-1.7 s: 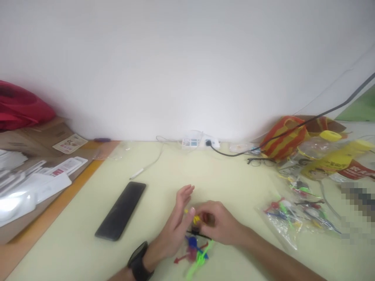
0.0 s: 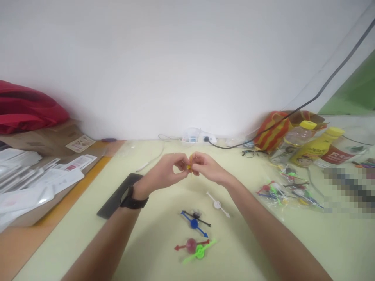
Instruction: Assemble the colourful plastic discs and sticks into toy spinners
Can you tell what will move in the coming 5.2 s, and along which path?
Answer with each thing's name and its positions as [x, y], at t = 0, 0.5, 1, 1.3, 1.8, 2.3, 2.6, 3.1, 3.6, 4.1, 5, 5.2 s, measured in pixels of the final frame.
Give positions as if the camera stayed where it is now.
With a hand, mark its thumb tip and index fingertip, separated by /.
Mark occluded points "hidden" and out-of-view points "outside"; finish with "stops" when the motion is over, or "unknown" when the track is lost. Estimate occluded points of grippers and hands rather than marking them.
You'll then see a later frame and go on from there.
yellow spinner arrow: [190, 165] [194, 184] [194, 184] [194, 184] [194, 184] [194, 184] [194, 184] [194, 184] [194, 184] [194, 184] hidden hidden
yellow plastic disc: [189, 166] [175, 176] [174, 173] hidden hidden hidden [174, 176] stops
white spinner arrow: [217, 205] [217, 205] [209, 195] [196, 179] [192, 165] [189, 170] [197, 171] [200, 180] stops
white plastic disc: [217, 205] [217, 205] [210, 196] [198, 181] [192, 166] [187, 172] [185, 175] [181, 176] stops
black spinner arrow: [197, 217] [197, 217] [197, 217] [197, 217] [197, 217] [197, 217] [197, 217] [196, 217] [186, 165] [185, 169] [196, 198] [196, 198]
black plastic disc: [196, 215] [196, 215] [196, 215] [196, 215] [196, 215] [196, 215] [196, 215] [195, 216] [186, 165] [184, 169] [174, 182] [173, 183]
blue spinner arrow: [194, 223] [194, 223] [194, 223] [194, 223] [194, 223] [194, 223] [194, 223] [194, 223] [194, 223] [194, 223] [192, 222] [184, 198]
blue plastic disc: [194, 223] [194, 223] [194, 223] [194, 223] [194, 223] [194, 223] [194, 223] [194, 223] [194, 223] [194, 223] [192, 222] [186, 199]
left hand: [189, 172]/[190, 171] [176, 179]/[177, 178] [175, 176]/[173, 173] [180, 173]/[179, 170] [192, 172]/[194, 165] [188, 177]/[187, 177] [187, 178]/[186, 177] [183, 173]/[182, 171] [184, 168]/[187, 162] [188, 172]/[187, 168] [173, 186]/[177, 180] [173, 186]/[177, 175]
right hand: [192, 169]/[191, 167] [200, 186]/[205, 181] [213, 202]/[212, 200] [202, 185]/[200, 184] [196, 169]/[194, 165] [188, 175]/[188, 173] [199, 176]/[196, 173] [203, 221]/[203, 214] [190, 168]/[190, 168] [187, 170]/[187, 166] [198, 228]/[202, 223] [192, 206]/[192, 204]

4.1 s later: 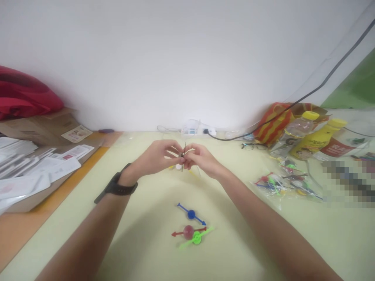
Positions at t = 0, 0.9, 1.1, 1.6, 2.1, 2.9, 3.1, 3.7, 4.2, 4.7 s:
black spinner arrow: [183, 156] [193, 180] stops
black plastic disc: [182, 155] [171, 171] stops
blue spinner arrow: [191, 214] [189, 210] [182, 187] [177, 171] [196, 169] [199, 179] stops
blue plastic disc: [191, 214] [189, 211] [183, 189] [177, 173] [178, 178] [176, 175] stops
red spinner arrow: [188, 232] [188, 232] [188, 232] [188, 232] [188, 232] [190, 232] [181, 206] [177, 169] [175, 176] [198, 165]
red plastic disc: [188, 232] [188, 232] [188, 232] [188, 232] [188, 232] [190, 232] [181, 202] [175, 171] [174, 176] [174, 185]
left hand: [186, 160]/[185, 155] [171, 175]/[175, 170] [172, 175]/[176, 164] [178, 180]/[179, 175] [177, 180]/[177, 182] [170, 172]/[173, 170] [170, 171]/[173, 170] [175, 172]/[175, 168] [174, 175]/[175, 172] [176, 187]/[172, 190]
right hand: [185, 157]/[185, 154] [195, 214]/[199, 210] [190, 193]/[190, 192] [178, 175]/[179, 174] [196, 169]/[196, 166] [190, 237]/[194, 226] [182, 208]/[181, 207] [175, 165]/[177, 167] [174, 174]/[174, 172] [194, 165]/[193, 163]

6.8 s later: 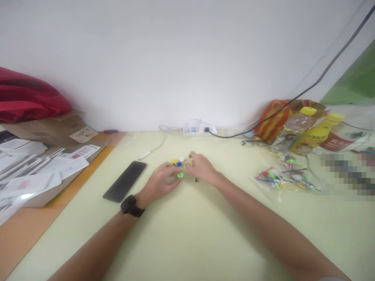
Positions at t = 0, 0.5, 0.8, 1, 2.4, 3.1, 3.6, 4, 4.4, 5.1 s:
black spinner arrow: [196, 180] [196, 180] [196, 180] [196, 180] [194, 174] [193, 174] [196, 174] [192, 172] [193, 173] [184, 174]
blue spinner arrow: [200, 169] [200, 169] [200, 169] [200, 169] [196, 177] [196, 177] [199, 176] [195, 176] [195, 176] [187, 173]
green spinner arrow: [190, 160] [192, 163] [194, 165] [194, 167] [188, 165] [189, 167] [189, 165] stops
left hand: [180, 178]/[182, 175] [177, 175]/[178, 159] [178, 175]/[177, 158] [178, 176]/[180, 159] [190, 187]/[198, 181] [190, 184]/[195, 177] [192, 184]/[194, 174] [194, 185]/[194, 173] [189, 180]/[186, 159] [187, 186]/[181, 156]
right hand: [187, 164]/[188, 161] [182, 168]/[179, 167] [182, 167]/[177, 163] [193, 159]/[194, 154] [193, 167]/[189, 166] [196, 169]/[189, 166] [196, 171]/[192, 166] [196, 169]/[189, 163] [193, 169]/[191, 163] [189, 162]/[187, 159]

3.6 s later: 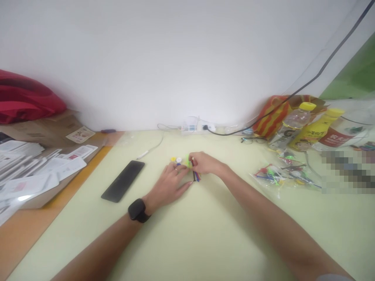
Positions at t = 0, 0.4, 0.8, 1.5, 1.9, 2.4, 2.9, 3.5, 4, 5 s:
black spinner arrow: [194, 173] [190, 171] [190, 172] [182, 172] [184, 166] [184, 167] [184, 167] hidden hidden hidden
blue spinner arrow: [197, 175] [192, 175] [192, 175] [185, 172] [188, 170] [191, 169] [191, 169] hidden hidden hidden
red spinner arrow: [195, 171] [192, 172] [193, 172] [187, 173] [187, 173] [185, 173] [185, 173] [187, 172] [191, 176] [193, 173]
left hand: [190, 183]/[192, 172] [192, 184]/[193, 172] [187, 178]/[184, 158] [186, 185]/[179, 154] [183, 177]/[177, 155] [184, 177]/[180, 157] [183, 177]/[180, 159] [185, 182]/[188, 173] [185, 180]/[185, 170] [193, 189]/[196, 182]
right hand: [195, 169]/[190, 165] [195, 167]/[187, 162] [192, 167]/[189, 162] [188, 161]/[185, 157] [188, 163]/[185, 158] [192, 159]/[187, 154] [191, 160]/[191, 154] [187, 163]/[184, 164] [187, 168]/[187, 166] [189, 159]/[185, 155]

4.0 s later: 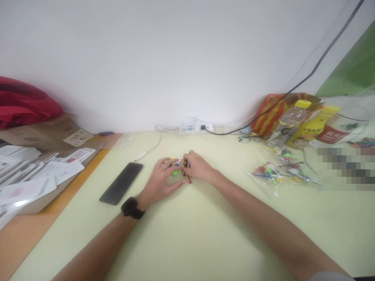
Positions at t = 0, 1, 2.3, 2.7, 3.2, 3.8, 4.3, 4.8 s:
blue spinner arrow: hidden hidden [184, 177] [183, 174] [182, 171] [181, 168] stops
red spinner arrow: [189, 177] [191, 174] [180, 179] hidden hidden hidden [178, 171] [178, 171]
clear plastic bag: [264, 175] [264, 175] [264, 175] [264, 175] [265, 175] [229, 169] [216, 147] [219, 137]
red spinner arrow: hidden hidden hidden hidden hidden [228, 163] [212, 151] [203, 156]
yellow spinner: hidden hidden hidden hidden hidden [234, 172] [218, 156] [214, 176]
green spinner: hidden hidden hidden hidden hidden [229, 169] [218, 150] [211, 156]
left hand: [183, 181]/[183, 171] [191, 189]/[194, 183] [179, 173]/[175, 156] [184, 176]/[182, 155] [184, 167]/[184, 157] [190, 153]/[188, 141] [201, 151]/[207, 141] [204, 164]/[210, 150]
right hand: [185, 168]/[185, 166] [187, 160]/[183, 156] [182, 166]/[178, 162] [197, 162]/[194, 154] [269, 165]/[269, 161] [243, 157]/[243, 160] [223, 139]/[217, 137] [232, 122]/[226, 121]

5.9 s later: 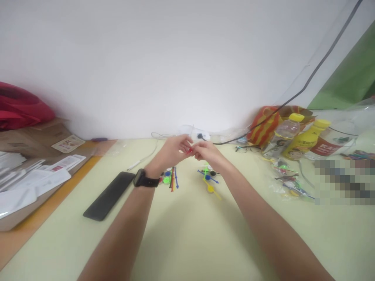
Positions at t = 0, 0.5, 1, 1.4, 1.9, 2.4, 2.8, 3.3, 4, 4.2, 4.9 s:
red spinner arrow: [192, 149] [189, 156] [189, 159] [194, 169] [197, 170] stops
red plastic disc: [191, 149] [189, 157] [187, 158] [184, 164] [182, 166] [179, 167] [179, 167] [179, 167] [179, 167] [179, 167] hidden
white spinner arrow: hidden hidden hidden hidden [211, 164] [193, 149] [193, 152] [200, 167] [200, 167] [200, 167] hidden
white plastic disc: hidden hidden hidden hidden [213, 164] [194, 151] [193, 153] [189, 165] [188, 168] [188, 168] hidden
blue spinner arrow: [208, 176] [208, 176] [208, 176] [208, 176] [208, 176] [208, 176] [208, 176] [207, 178] [204, 173] [199, 157] [204, 169]
blue plastic disc: [208, 176] [208, 176] [208, 176] [208, 176] [208, 176] [208, 176] [208, 176] [207, 175] [205, 173] [200, 159] [189, 172]
left hand: [194, 153]/[194, 146] [189, 158]/[191, 157] [189, 163]/[188, 162] [186, 171]/[186, 168] [182, 167]/[183, 163] [198, 156]/[201, 152] [197, 159]/[193, 158] [193, 172]/[194, 167] [190, 155]/[188, 155] [192, 159]/[192, 156] [189, 178]/[191, 174]
right hand: [192, 151]/[192, 150] [189, 156]/[190, 155] [187, 160]/[191, 160] [194, 172]/[191, 165] [216, 167]/[214, 164] [198, 154]/[199, 152] [197, 155]/[195, 156] [210, 180]/[209, 177] [213, 176]/[209, 175] [202, 164]/[202, 163] [202, 165]/[201, 162]

